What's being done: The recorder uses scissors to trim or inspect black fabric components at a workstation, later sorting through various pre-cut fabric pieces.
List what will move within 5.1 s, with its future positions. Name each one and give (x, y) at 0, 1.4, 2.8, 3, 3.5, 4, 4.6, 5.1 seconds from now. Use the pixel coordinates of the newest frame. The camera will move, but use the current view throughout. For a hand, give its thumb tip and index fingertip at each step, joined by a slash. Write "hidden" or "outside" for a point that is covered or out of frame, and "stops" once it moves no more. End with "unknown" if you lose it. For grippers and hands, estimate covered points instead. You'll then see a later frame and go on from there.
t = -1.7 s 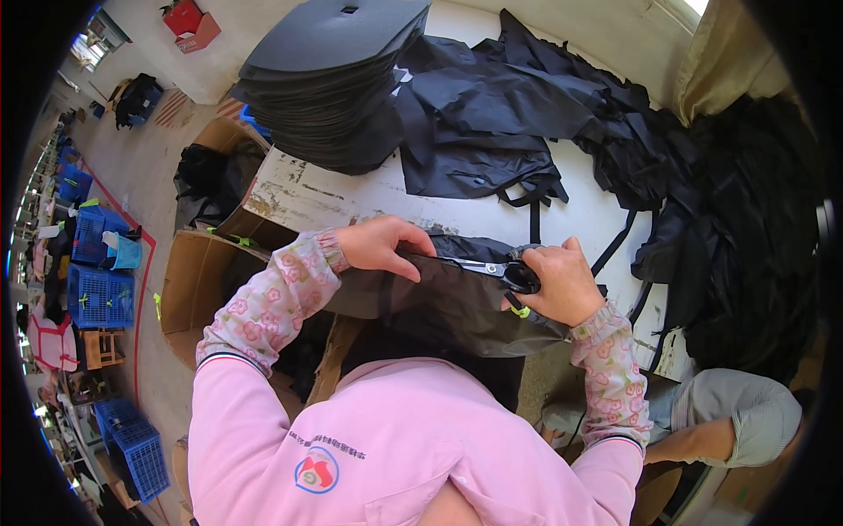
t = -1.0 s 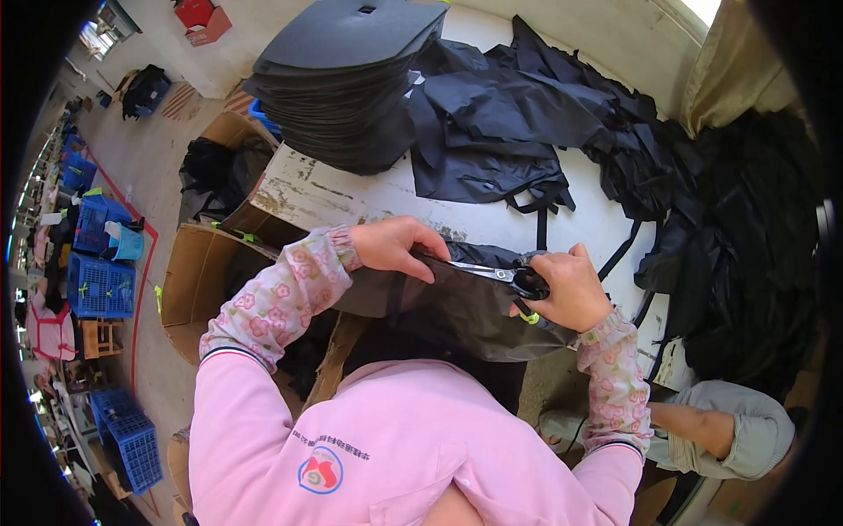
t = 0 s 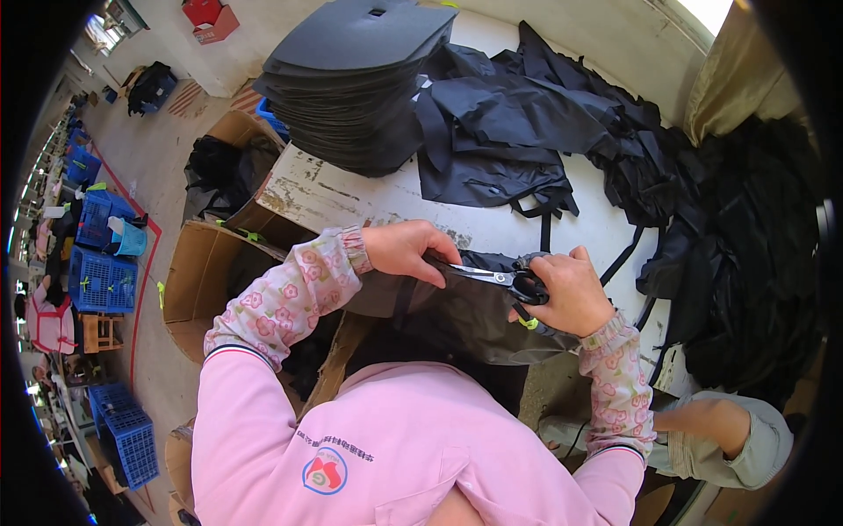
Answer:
black-handled scissors: (506, 279) (504, 278) (505, 274) (504, 276) (507, 275) (502, 278) (514, 274) (548, 277)
left hand: (441, 287)/(453, 274) (434, 285)/(442, 270) (436, 284)/(441, 268) (439, 285)/(446, 267) (440, 290)/(451, 265) (443, 292)/(465, 258) (441, 288)/(454, 264) (435, 257)/(443, 252)
right hand: (518, 311)/(543, 284) (509, 312)/(538, 286) (517, 308)/(544, 286) (513, 310)/(541, 285) (513, 313)/(544, 288) (510, 315)/(538, 286) (519, 308)/(550, 287) (547, 311)/(572, 294)

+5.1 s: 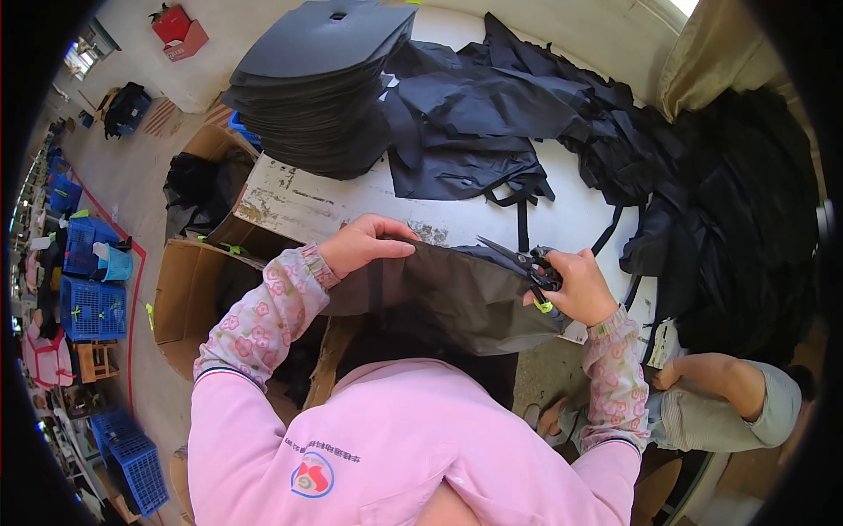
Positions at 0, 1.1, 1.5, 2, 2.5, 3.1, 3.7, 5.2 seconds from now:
black-handled scissors: (527, 264) (516, 265) (509, 269) (516, 268) (584, 253) (562, 310) (548, 310) (560, 317)
olive and black sewn fabric piece: (448, 296) (454, 296) (450, 298) (444, 297) (456, 278) (483, 218) (482, 231) (478, 244)
left hand: (411, 254)/(420, 248) (407, 253)/(417, 250) (405, 254)/(417, 252) (405, 255)/(413, 252) (428, 216)/(430, 208) (496, 296)/(505, 287) (454, 270)/(460, 259) (372, 242)/(372, 236)
right hand: (529, 298)/(553, 279) (524, 302)/(543, 266) (517, 305)/(539, 276) (522, 306)/(546, 282) (579, 284)/(593, 268) (542, 314)/(562, 302) (544, 320)/(553, 309) (555, 324)/(565, 313)

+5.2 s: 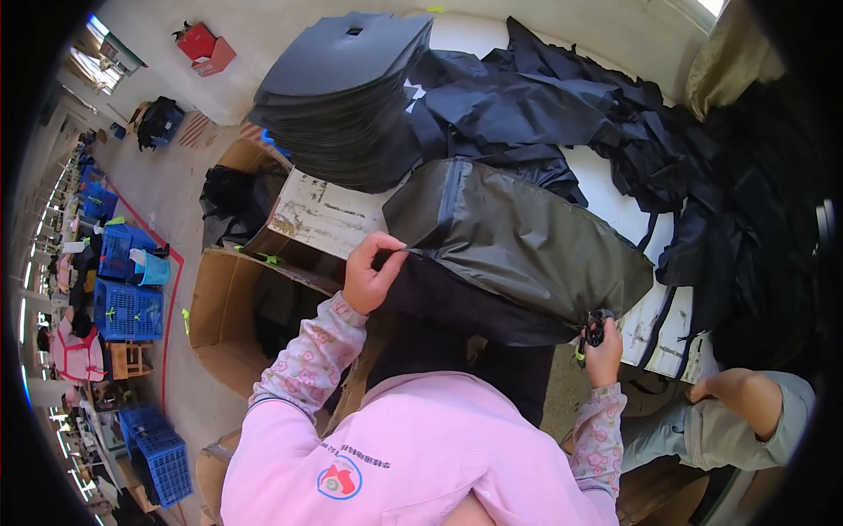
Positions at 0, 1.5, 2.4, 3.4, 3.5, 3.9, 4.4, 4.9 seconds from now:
black-handled scissors: (591, 330) (490, 361) hidden hidden hidden hidden hidden hidden
black fabric panel with strap: hidden (687, 244) (687, 244) (687, 244) (694, 237) (746, 173) (617, 176) (595, 249)
left hand: (400, 256)/(399, 250) (406, 324)/(409, 310) (399, 329)/(405, 321) (231, 523)/outside (218, 518)/outside outside (597, 253)/(605, 220) (540, 259)/(544, 240)
right hand: (587, 337)/(597, 326) (515, 367)/(516, 370) (463, 315)/(468, 310) (646, 245)/(676, 249) (663, 257)/(681, 265) (740, 194)/(740, 190) (638, 127)/(616, 114) (624, 259)/(631, 243)

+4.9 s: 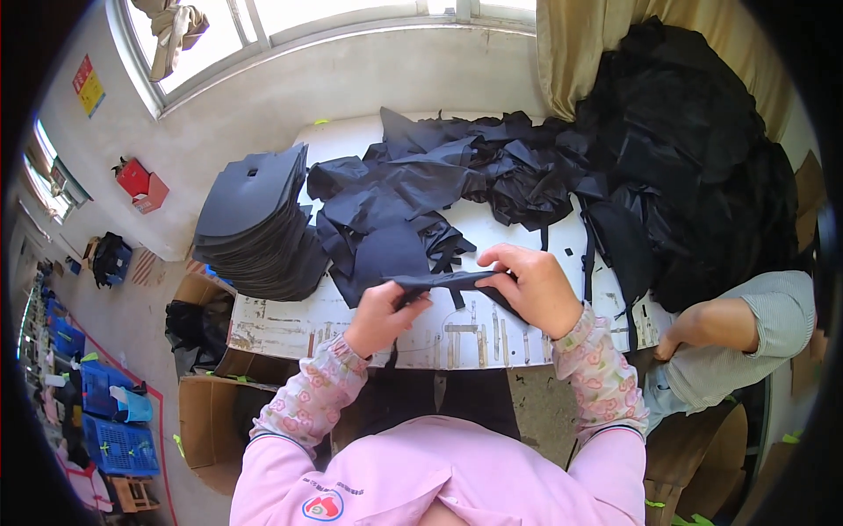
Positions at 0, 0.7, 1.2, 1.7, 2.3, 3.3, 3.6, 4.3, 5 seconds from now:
black fabric panel with strap: (450, 283) (450, 307) (354, 309) (420, 336) (422, 328) (401, 329) (423, 339) (411, 333) (397, 331)
left hand: (431, 308)/(430, 293) (360, 311)/(349, 273) (322, 284)/(285, 254) (245, 336)/(243, 330) (335, 302)/(327, 299) (335, 323)/(331, 318) (351, 308)/(348, 290) (286, 297)/(289, 301) (242, 242)/(234, 215)
right hand: (487, 279)/(488, 265) (485, 295)/(492, 298) (211, 258)/(259, 263) (526, 268)/(530, 274) (511, 307)/(521, 300) (439, 303)/(437, 282) (474, 358)/(474, 319) (475, 354)/(472, 314) (401, 306)/(403, 302)

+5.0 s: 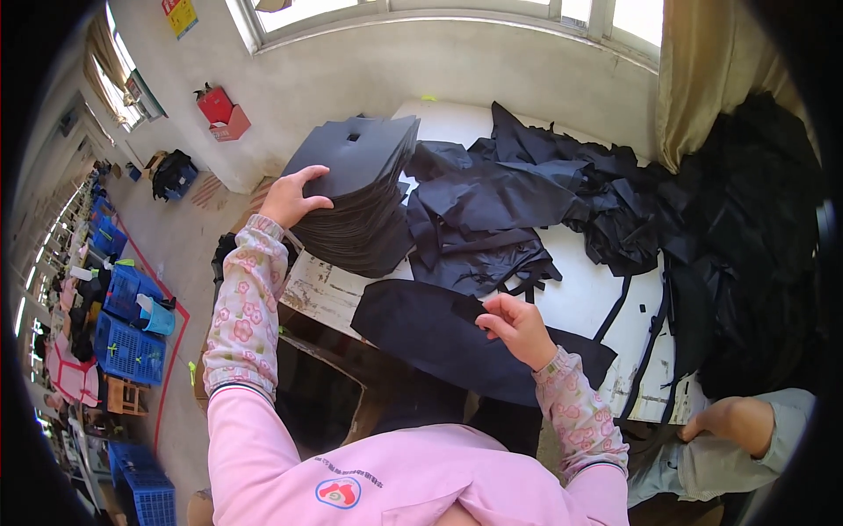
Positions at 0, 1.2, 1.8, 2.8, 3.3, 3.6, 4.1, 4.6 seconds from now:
black fabric panel with strap: (468, 339) (484, 342) (466, 334) (456, 348) (463, 364) stops
dark gray foam pad with hole: (345, 155) (488, 315) (501, 343) (531, 360) (539, 365) (543, 371) (541, 376) (548, 375)
left hand: (329, 201)/(325, 171) (429, 335)/(447, 319) (482, 317)/(482, 311) (307, 270)/(307, 267) (528, 339)/(533, 327) (531, 351)/(543, 341) (536, 350)/(556, 336) (529, 384)/(558, 351)
right hand: (482, 317)/(484, 313) (514, 312)/(516, 308) (544, 334)/(551, 320) (574, 336)/(578, 330) (578, 349)/(585, 342) (576, 355)/(593, 342) (581, 357)/(599, 347) (585, 358)/(607, 342)

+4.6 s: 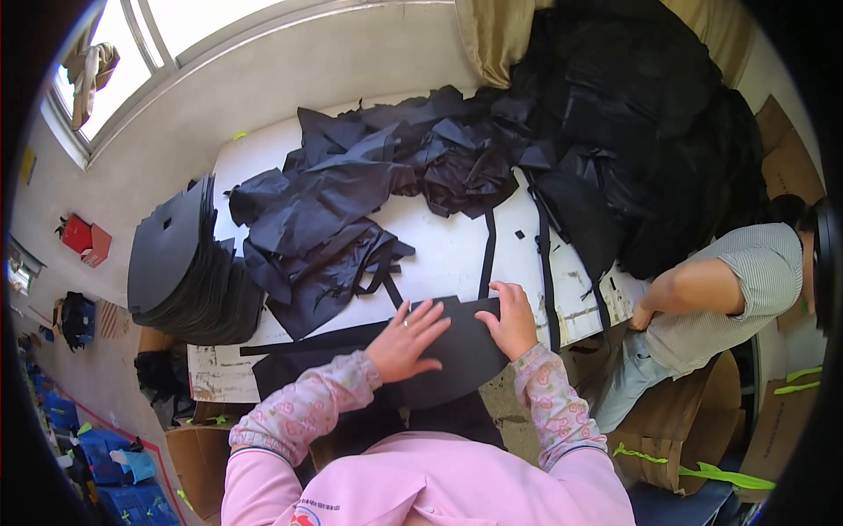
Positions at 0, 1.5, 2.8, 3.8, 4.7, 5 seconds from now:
long black fabric panel: hidden hidden (475, 203) (313, 368) (418, 381) (353, 396)
left hand: (438, 366)/(447, 323) (359, 240)/(351, 229) (414, 166)/(360, 90) (238, 322)/(199, 274) (353, 357)/(344, 338) (250, 394)/(251, 379)
right hand: (482, 314)/(496, 287) (385, 204)/(385, 174) (394, 132)/(357, 98) (350, 337)/(342, 321) (392, 399)/(354, 365) (479, 426)/(481, 410)

